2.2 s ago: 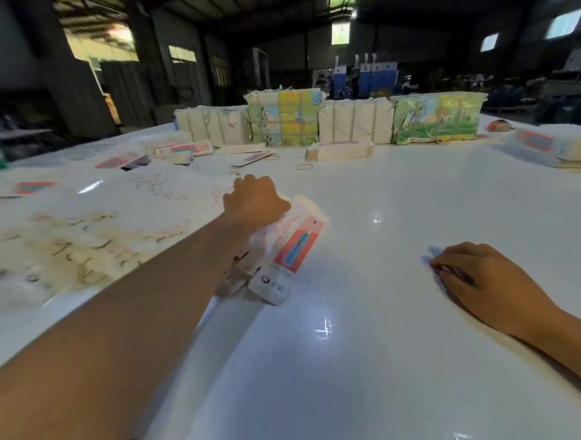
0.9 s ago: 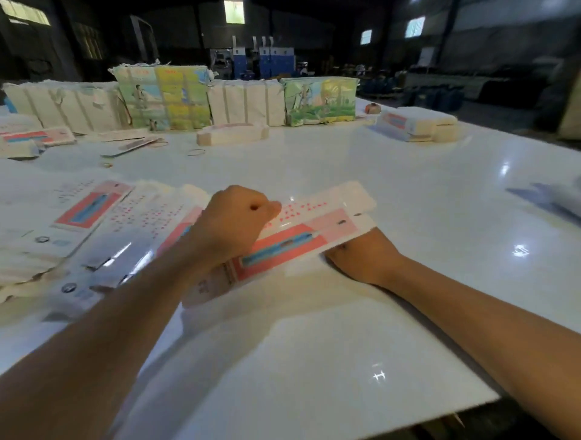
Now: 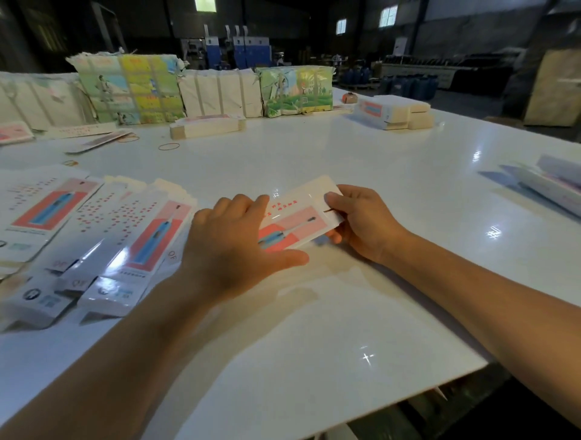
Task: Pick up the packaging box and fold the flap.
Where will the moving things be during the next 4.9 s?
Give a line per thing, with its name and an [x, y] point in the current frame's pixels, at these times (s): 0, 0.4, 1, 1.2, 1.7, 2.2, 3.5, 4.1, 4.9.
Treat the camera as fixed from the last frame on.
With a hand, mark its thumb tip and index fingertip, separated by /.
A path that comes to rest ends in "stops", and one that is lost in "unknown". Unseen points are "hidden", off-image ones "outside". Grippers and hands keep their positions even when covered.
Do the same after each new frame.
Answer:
white and pink toothbrush box: [272, 231] [253, 217] [250, 214] [251, 209] [254, 206] [250, 209] [252, 209] [250, 219] [249, 222]
left hand: [299, 248]/[270, 195] [287, 225]/[241, 179] [292, 219]/[241, 168] [292, 220]/[244, 170] [287, 220]/[251, 183] [290, 231]/[263, 198] [285, 220]/[244, 207] [291, 224]/[247, 211] [299, 224]/[255, 208]
right hand: [324, 197]/[317, 208] [311, 195]/[306, 180] [303, 200]/[295, 192] [306, 200]/[300, 191] [307, 205]/[298, 177] [302, 206]/[317, 138] [312, 195]/[323, 157] [314, 205]/[298, 199] [319, 190]/[308, 191]

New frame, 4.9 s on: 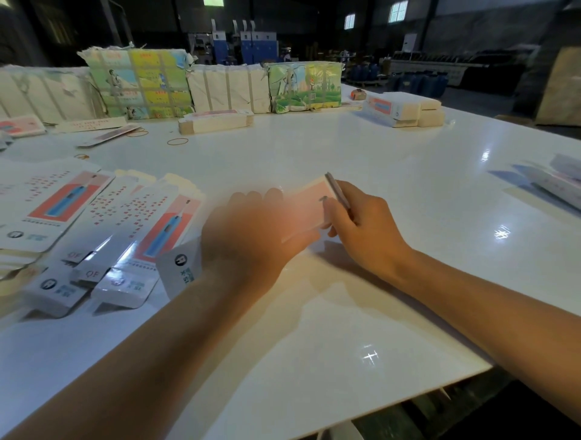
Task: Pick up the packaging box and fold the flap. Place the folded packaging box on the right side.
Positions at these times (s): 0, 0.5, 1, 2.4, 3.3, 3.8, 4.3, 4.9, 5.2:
white and pink toothbrush box: [263, 227] [260, 223] [263, 225] [330, 184] outside hidden hidden hidden hidden
white and pink toothbrush box: [148, 239] [148, 239] [148, 239] [148, 239] [148, 239] [148, 239] [158, 231] [274, 246] [274, 235]
left hand: [310, 227]/[265, 210] [309, 225]/[264, 207] [306, 225]/[264, 205] [316, 238]/[293, 189] [323, 239]/[312, 230] [279, 214]/[266, 201] [179, 229]/[134, 200] [291, 223]/[270, 222] [306, 247]/[272, 217]
right hand: [329, 193]/[318, 193] [328, 190]/[312, 190] [340, 195]/[313, 193] [356, 203]/[345, 161] [421, 131]/[410, 127] [316, 225]/[310, 229] [313, 229]/[308, 232] [317, 211]/[315, 221] [327, 190]/[322, 199]

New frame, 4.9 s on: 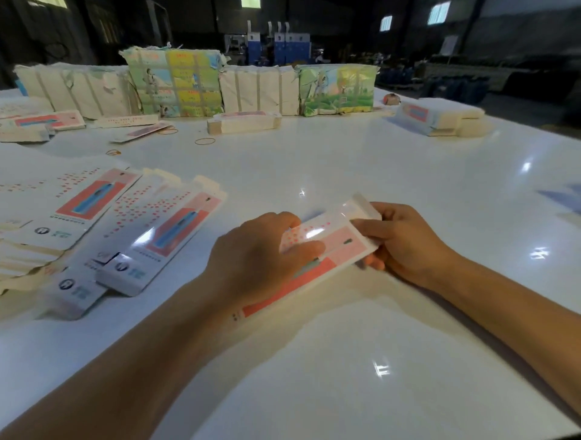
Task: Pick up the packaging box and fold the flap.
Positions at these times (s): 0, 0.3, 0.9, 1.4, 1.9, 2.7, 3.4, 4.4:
white and pink toothbrush box: [300, 259] [301, 247] [296, 238] [296, 234] [297, 234] [300, 246] [300, 240] [298, 249]
left hand: [322, 238]/[297, 233] [337, 266]/[300, 228] [326, 244]/[297, 225] [335, 242]/[289, 222] [334, 245]/[292, 219] [367, 238]/[303, 223] [345, 250]/[296, 221] [353, 252]/[304, 223]
right hand: [349, 225]/[346, 235] [363, 202]/[357, 212] [354, 219]/[349, 221] [352, 218]/[363, 179] [355, 216]/[342, 208] [350, 211]/[347, 225] [375, 219]/[356, 224] [364, 203]/[350, 185]

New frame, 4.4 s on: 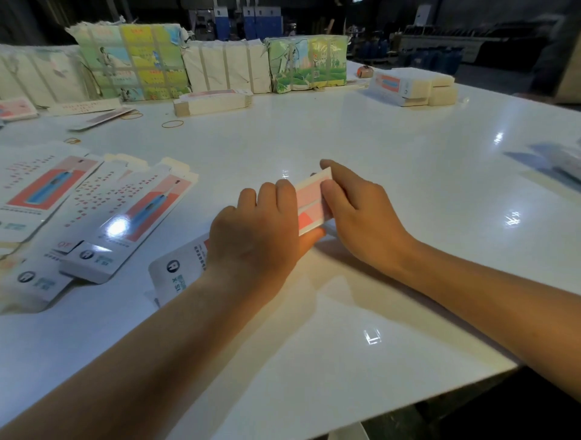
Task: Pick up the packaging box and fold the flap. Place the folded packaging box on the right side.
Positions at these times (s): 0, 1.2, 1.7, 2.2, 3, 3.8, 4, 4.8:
white and pink toothbrush box: [268, 225] [460, 23] outside hidden hidden hidden hidden hidden
white and pink toothbrush box: [130, 220] [130, 220] [130, 220] [130, 220] [121, 219] [240, 229] [241, 226] [224, 193]
left hand: [319, 222]/[270, 198] [320, 242]/[320, 207] [319, 241]/[319, 229] [316, 224]/[302, 239] [171, 214]/[118, 199] [233, 191]/[227, 212] [234, 190]/[224, 214] [271, 212]/[233, 187]
right hand: [328, 174]/[315, 158] [492, 71]/[507, 35] outside [317, 185]/[306, 184] [308, 218]/[300, 220] [310, 216]/[302, 213] [331, 182]/[315, 195] [337, 160]/[328, 158]

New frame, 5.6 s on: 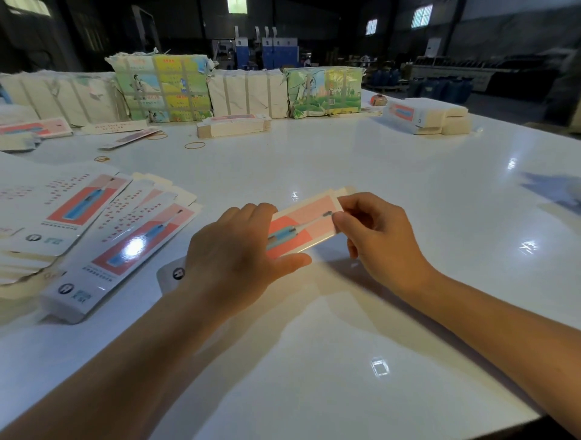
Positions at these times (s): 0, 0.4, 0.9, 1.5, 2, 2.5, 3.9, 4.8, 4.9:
white and pink toothbrush box: [275, 238] [284, 232] [290, 234] [293, 232] [292, 234] [296, 237] [337, 190] outside outside
left hand: [309, 255]/[273, 213] [308, 250]/[272, 221] [317, 244]/[279, 216] [314, 246]/[279, 216] [311, 252]/[277, 216] [313, 257]/[280, 222] unknown
right hand: [337, 212]/[328, 210] [338, 203]/[333, 190] [344, 200]/[337, 207] [355, 191]/[335, 184] [353, 200]/[339, 212] [348, 197]/[360, 220] [359, 205]/[356, 157] outside [471, 124]/[458, 115]

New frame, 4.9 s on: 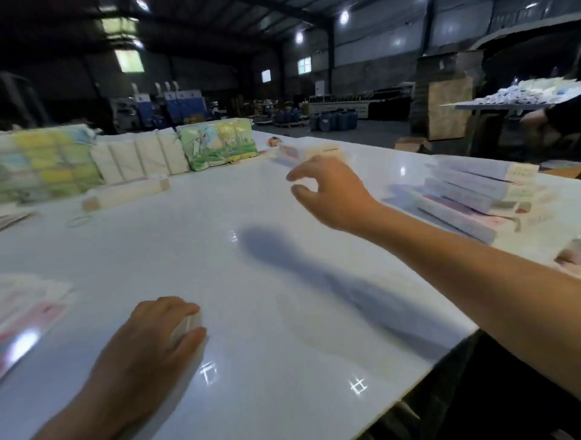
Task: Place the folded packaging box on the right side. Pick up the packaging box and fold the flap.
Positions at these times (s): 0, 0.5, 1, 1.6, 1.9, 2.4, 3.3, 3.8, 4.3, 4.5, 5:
white and pink toothbrush box: [23, 331] [23, 331] outside [105, 315] [174, 343] [170, 319] [151, 312] [156, 315] [160, 313] [166, 317] [165, 315]
left hand: [199, 331]/[199, 316] [185, 330]/[187, 312] [18, 360]/outside [83, 256]/[96, 266] [150, 303]/[153, 317] [176, 325]/[154, 286] [170, 319]/[133, 303] [181, 324]/[143, 300] [182, 330]/[152, 291] [202, 321]/[155, 305] [188, 321]/[148, 303]
right hand: [295, 180]/[286, 173] [211, 289]/[207, 290] [212, 294]/[205, 296] [213, 292]/[213, 305] [226, 302]/[231, 293] [223, 279]/[209, 280] [207, 268]/[198, 277] [206, 272]/[181, 272] [202, 282]/[193, 265] [204, 281]/[202, 282] [216, 255]/[189, 254]

